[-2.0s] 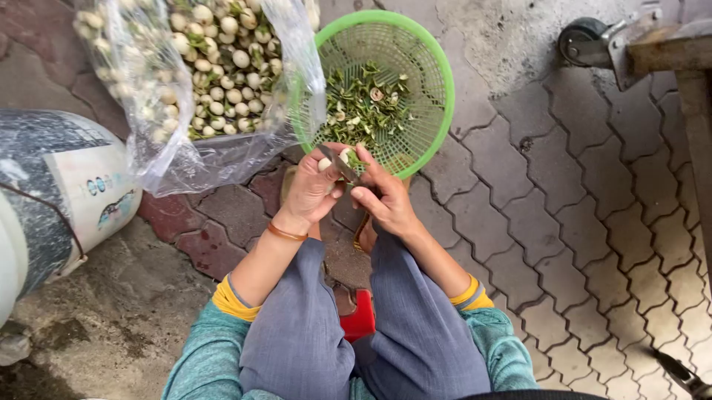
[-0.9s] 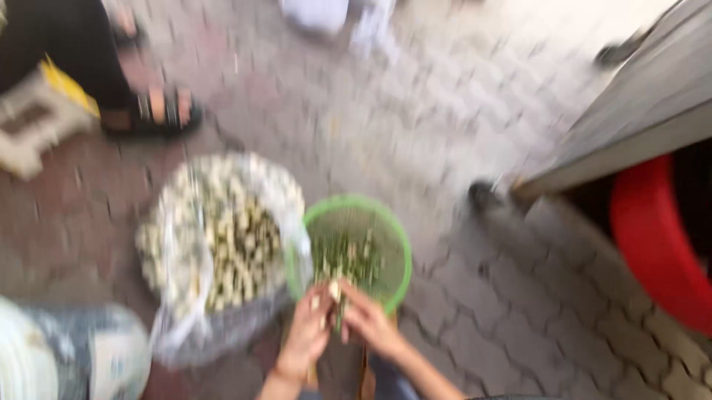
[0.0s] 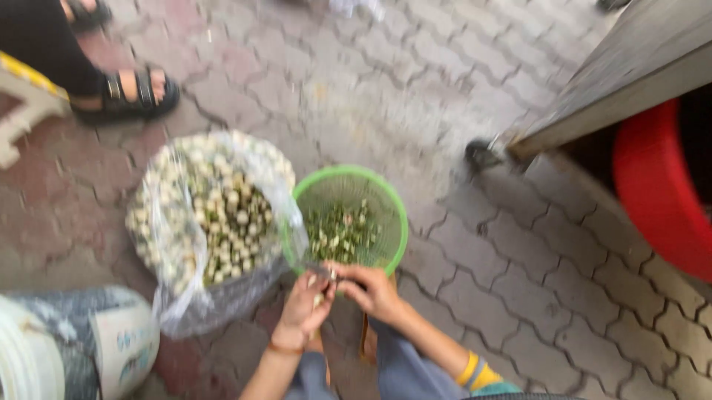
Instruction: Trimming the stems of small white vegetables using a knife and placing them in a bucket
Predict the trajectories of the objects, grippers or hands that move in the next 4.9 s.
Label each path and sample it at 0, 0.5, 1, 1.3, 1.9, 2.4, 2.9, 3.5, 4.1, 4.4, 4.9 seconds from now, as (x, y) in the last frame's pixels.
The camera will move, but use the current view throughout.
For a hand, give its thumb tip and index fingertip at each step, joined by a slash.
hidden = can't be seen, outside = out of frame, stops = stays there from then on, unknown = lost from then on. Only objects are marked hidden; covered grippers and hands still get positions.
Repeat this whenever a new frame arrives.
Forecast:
small kitchen knife: (332, 276) (342, 278) (325, 286) (327, 283) (352, 288) (324, 282) (323, 284) (363, 295) (358, 288) stops
left hand: (327, 278)/(327, 270) (336, 282)/(324, 263) (326, 287)/(321, 271) (334, 285)/(325, 270) (325, 284)/(325, 267) (322, 285)/(323, 271) (327, 288)/(327, 273) (310, 284)/(312, 265) (201, 296)/(190, 272) (260, 260)/(253, 257) (234, 268)/(230, 260)
right hand: (339, 287)/(332, 269) (351, 289)/(339, 269) (338, 301)/(340, 256) (338, 296)/(333, 265) (352, 282)/(343, 256) (338, 298)/(331, 263) (336, 299)/(331, 271) (354, 278)/(358, 242) (347, 266)/(350, 238) (350, 271)/(349, 249) (355, 278)/(351, 258)

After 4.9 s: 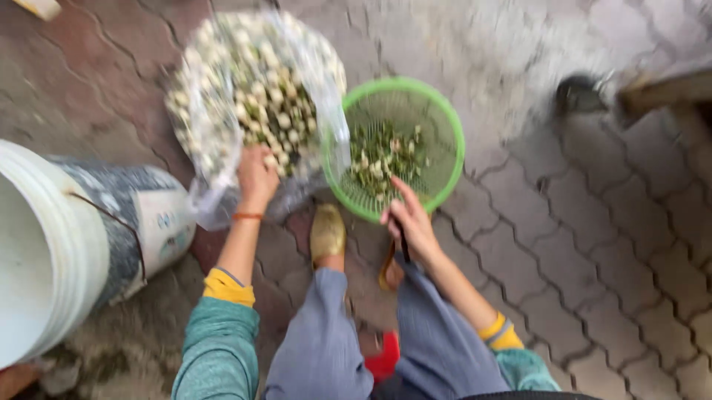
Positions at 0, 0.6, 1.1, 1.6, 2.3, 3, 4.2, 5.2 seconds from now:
small kitchen knife: (394, 217) (354, 202) (357, 202) (384, 205) (368, 188) (339, 193) (392, 206) (356, 200)
handful of small white eggplants: hidden (353, 194) (366, 197) (353, 187) (277, 152) (335, 189) (296, 183) (323, 180)
left hand: (270, 162)/(268, 154) (347, 196)/(350, 179) (359, 201)/(365, 185) (346, 190)/(350, 176) (288, 148)/(289, 132) (334, 198)/(332, 179) (291, 170)/(302, 166) (319, 177)/(320, 163)
right hand: (395, 201)/(394, 178) (357, 217)/(357, 180) (366, 214)/(369, 190) (379, 209)/(382, 167) (376, 203)/(364, 181) (349, 210)/(345, 168) (386, 189)/(386, 159) (357, 208)/(354, 170)

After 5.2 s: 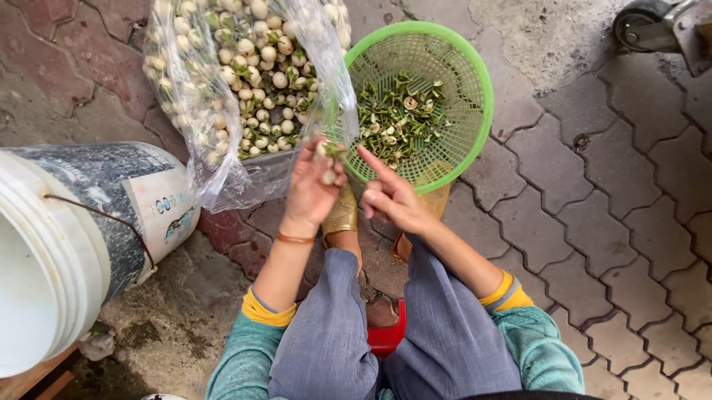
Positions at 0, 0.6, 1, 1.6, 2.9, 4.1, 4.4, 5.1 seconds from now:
small kitchen knife: (365, 183) (355, 181) (387, 187) (408, 169) (368, 183) (389, 176) (412, 177) (412, 181)
handful of small white eggplants: (327, 159) (362, 182) (372, 165) (340, 181) (271, 133) (377, 200) (387, 196) (383, 185)
left hand: (323, 156)/(323, 139) (362, 184)/(365, 166) (385, 184)/(372, 162) (327, 160)/(350, 161) (272, 117)/(269, 112) (385, 188)/(391, 177) (398, 189)/(404, 172) (383, 174)/(396, 163)
right hand: (367, 193)/(362, 148) (370, 196)/(365, 165) (392, 196)/(386, 156) (413, 180)/(394, 146) (366, 181)/(358, 147) (401, 201)/(398, 171) (421, 191)/(413, 173) (415, 186)/(396, 158)

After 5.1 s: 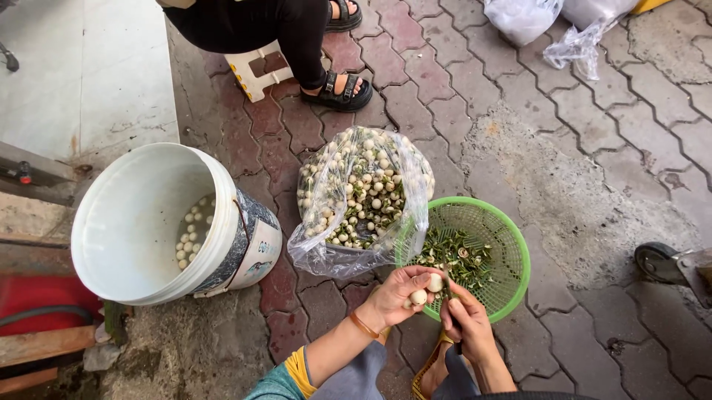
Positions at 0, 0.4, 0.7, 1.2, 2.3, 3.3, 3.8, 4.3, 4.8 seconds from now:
small kitchen knife: (449, 298) (457, 310) (434, 296) (441, 286) (443, 316) (437, 305) (437, 316) (436, 304) (440, 300)
handful of small white eggplants: (427, 289) (415, 272) (414, 284) (414, 277) (228, 225) hidden hidden hidden hidden
left hand: (430, 279)/(441, 276) (419, 262)/(427, 253) (415, 279)/(422, 264) (426, 291)/(423, 261) (238, 221)/(223, 211) (357, 252)/(363, 240) (357, 247)/(364, 239) (377, 245)/(372, 234) (427, 286)/(427, 276)
right hand: (451, 301)/(441, 277) (460, 293)/(469, 262) (437, 300)/(435, 268) (446, 304)/(439, 273) (443, 310)/(435, 282) (435, 301)/(432, 275) (435, 307)/(431, 281) (436, 299)/(429, 277) (437, 304)/(436, 273)

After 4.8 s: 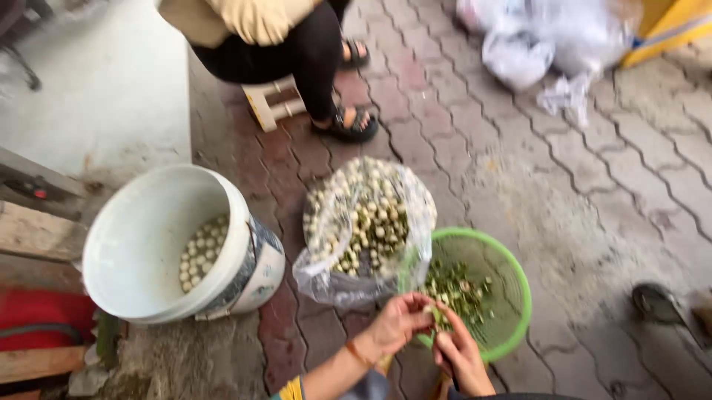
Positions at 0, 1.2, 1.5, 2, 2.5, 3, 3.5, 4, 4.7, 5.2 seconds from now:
small kitchen knife: (443, 331) (459, 312) (435, 313) (456, 316) (447, 310) (438, 305) (442, 305) (422, 328) (410, 329) (435, 319)
small white eggplant: (434, 314) (425, 308) (428, 305) (442, 317) (433, 303) (423, 305) (421, 308) (409, 313) (411, 320) (418, 326)
left hand: (431, 317)/(431, 306) (429, 315)/(432, 304) (427, 305)/(433, 301) (440, 316)/(446, 311) (434, 311)/(437, 295) (420, 316)/(422, 295) (419, 319)/(426, 297) (415, 327)/(415, 308) (410, 334)/(410, 310) (416, 331)/(419, 315)
right hand: (441, 335)/(439, 304) (460, 319)/(459, 329) (439, 332)/(442, 297) (460, 338)/(451, 311) (450, 322)/(433, 314) (442, 328)/(437, 300) (448, 328)/(442, 302) (427, 338)/(423, 305) (417, 346)/(416, 313) (444, 339)/(427, 327)

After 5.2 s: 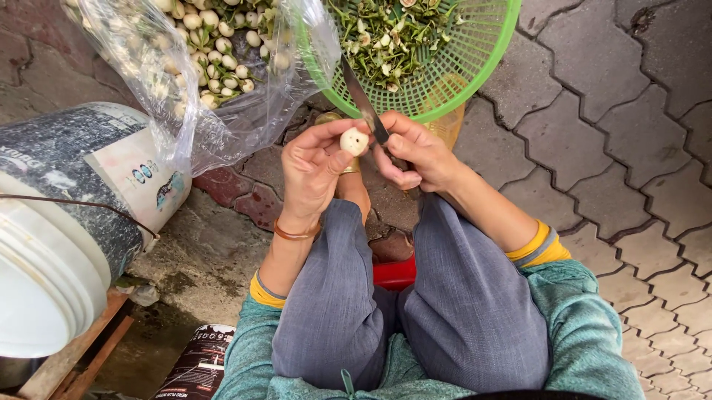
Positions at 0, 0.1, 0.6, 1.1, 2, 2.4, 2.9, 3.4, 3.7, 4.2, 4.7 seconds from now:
small kitchen knife: (370, 117) (370, 118) (356, 126) (383, 125) (387, 93) (394, 57) (434, 107) (403, 197) (387, 221) (389, 207) (368, 171)
small white eggplant: (354, 141) (350, 136) (355, 136) (357, 101) (367, 107) (377, 58) (355, 60) (342, 144) (339, 174) (368, 146) (384, 166)
left hand: (353, 153)/(349, 121) (349, 148)/(344, 117) (354, 148)/(347, 118) (352, 114)/(349, 84) (360, 119)/(359, 87) (380, 66)/(374, 33) (356, 58)/(347, 34) (323, 167)/(318, 106) (322, 191)/(323, 144) (357, 164)/(353, 119) (387, 182)/(372, 154)
right hand: (394, 141)/(365, 134) (393, 142)/(358, 113) (378, 148)/(358, 122) (380, 139)/(370, 76) (407, 120)/(378, 84) (400, 76)/(385, 35) (444, 84)/(428, 18) (434, 223)/(367, 153) (409, 222)/(362, 166) (408, 221)/(400, 141) (406, 206)/(394, 154)

